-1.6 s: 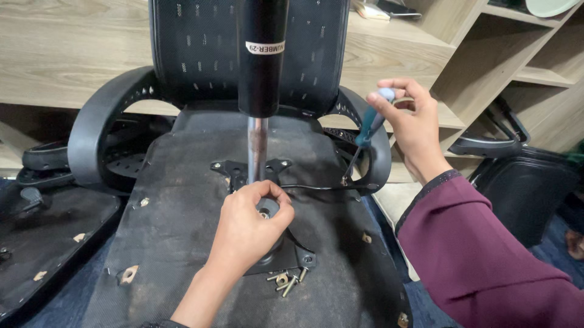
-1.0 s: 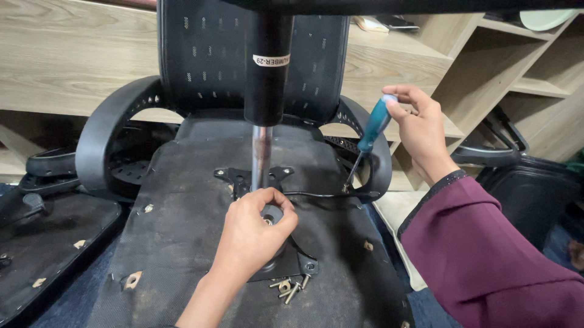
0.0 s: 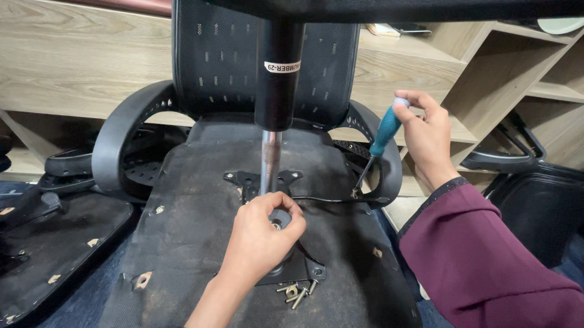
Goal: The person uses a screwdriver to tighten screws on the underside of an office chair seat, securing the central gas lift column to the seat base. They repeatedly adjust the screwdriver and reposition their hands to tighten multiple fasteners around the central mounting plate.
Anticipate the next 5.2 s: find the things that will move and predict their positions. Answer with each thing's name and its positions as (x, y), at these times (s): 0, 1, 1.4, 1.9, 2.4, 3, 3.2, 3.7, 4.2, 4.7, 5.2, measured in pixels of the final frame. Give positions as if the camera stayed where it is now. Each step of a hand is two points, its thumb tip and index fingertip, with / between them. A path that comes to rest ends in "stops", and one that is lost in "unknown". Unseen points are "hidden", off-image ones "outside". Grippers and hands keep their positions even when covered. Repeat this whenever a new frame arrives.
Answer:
teal and grey screwdriver: (381, 142) (376, 145) (375, 147) (376, 145) (376, 144) (378, 147) (377, 144) (377, 145) (377, 143) (374, 142) (391, 127)
right hand: (396, 105)/(396, 92) (382, 110)/(390, 97) (382, 111)/(388, 99) (392, 107)/(394, 92) (397, 111)/(394, 99) (386, 109)/(392, 97) (402, 111)/(401, 98) (390, 106)/(396, 92) (389, 105)/(395, 95) (380, 108)/(386, 97) (419, 82)/(408, 72)

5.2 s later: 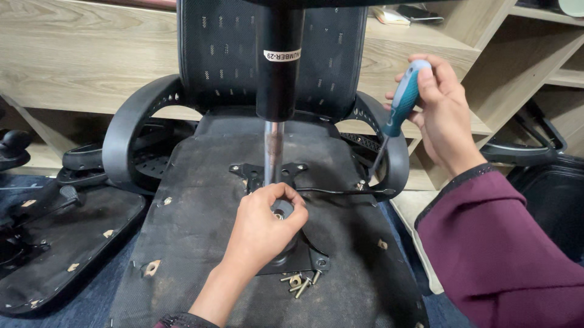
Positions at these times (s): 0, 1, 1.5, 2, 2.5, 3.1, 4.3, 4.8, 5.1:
teal and grey screwdriver: (396, 118) (358, 167) (356, 169) (395, 158) (405, 128) (389, 130) (389, 133) (389, 134) (384, 133)
left hand: (300, 209)/(296, 206) (301, 209)/(297, 205) (232, 230)/(244, 223) (231, 228)/(244, 226) (279, 210)/(269, 186) (303, 225)/(290, 203) stops
right hand: (425, 71)/(414, 61) (363, 184)/(367, 170) (362, 185)/(361, 168) (372, 123)/(387, 116) (429, 88)/(427, 76) (401, 99)/(407, 83) (396, 103)/(413, 83) (400, 98)/(414, 82) (398, 98)/(404, 83)

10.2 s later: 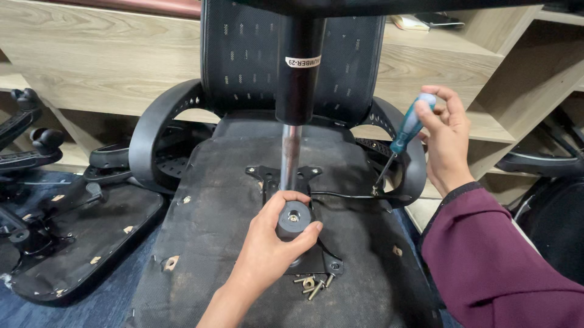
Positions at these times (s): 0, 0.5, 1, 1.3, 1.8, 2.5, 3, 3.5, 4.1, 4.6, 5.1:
right hand: (420, 104)/(427, 89) (414, 106)/(425, 91) (417, 104)/(418, 92) (408, 100)/(414, 89) (410, 104)/(421, 85) (414, 105)/(425, 88) (413, 107)/(424, 88) (418, 106)/(419, 87) (441, 104)/(435, 104) (453, 94)/(417, 106) (431, 93)/(410, 92)

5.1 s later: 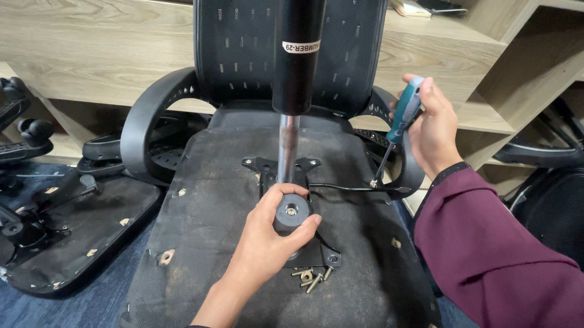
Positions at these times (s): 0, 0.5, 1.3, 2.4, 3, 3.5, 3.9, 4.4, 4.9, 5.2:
teal and grey screwdriver: (398, 128) (400, 130) (404, 115) (391, 156) (368, 240) (360, 264) (406, 251) (478, 251) (460, 256) (345, 257)
brass-coloured screw: (374, 183) (373, 183) (371, 183) hidden (332, 275) hidden hidden hidden hidden hidden
small pile of bolts and nut: (311, 277) (311, 277) (311, 277) (311, 277) (311, 277) (315, 284) (313, 305) (319, 291) (315, 287) (304, 287)
left hand: (317, 220)/(305, 199) (317, 222)/(304, 200) (316, 220)/(303, 198) (315, 218)/(300, 192) (274, 258)/(265, 225) (322, 299)/(313, 262) (340, 320)/(333, 284) (333, 303)/(334, 287) (324, 312)/(322, 283) (246, 316)/(237, 286)
right hand: (432, 80)/(410, 79) (423, 82)/(426, 81) (380, 98)/(393, 86) (380, 162)/(389, 149) (342, 256)/(346, 250) (346, 282)/(347, 262) (374, 246)/(375, 238) (495, 197)/(470, 192) (483, 204)/(468, 205) (401, 226)/(363, 213)

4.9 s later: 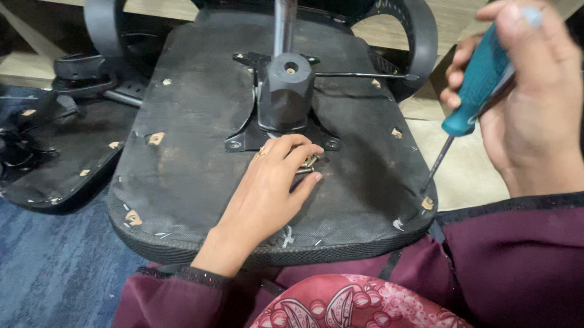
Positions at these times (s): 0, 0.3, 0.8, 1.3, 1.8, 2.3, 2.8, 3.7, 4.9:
teal and grey screwdriver: (470, 105) (347, 80) (271, 97) (304, 104) outside outside outside outside outside
left hand: (317, 179)/(317, 152) (236, 183)/(226, 155) (137, 172)/(111, 153) (199, 144)/(174, 114) (273, 153)/(243, 114) (266, 145)/(234, 114) stops
right hand: (511, 29)/(491, 40) (422, 3)/(373, 19) (275, 32)/(258, 9) (308, 71)/(303, 40) outside outside outside outside outside

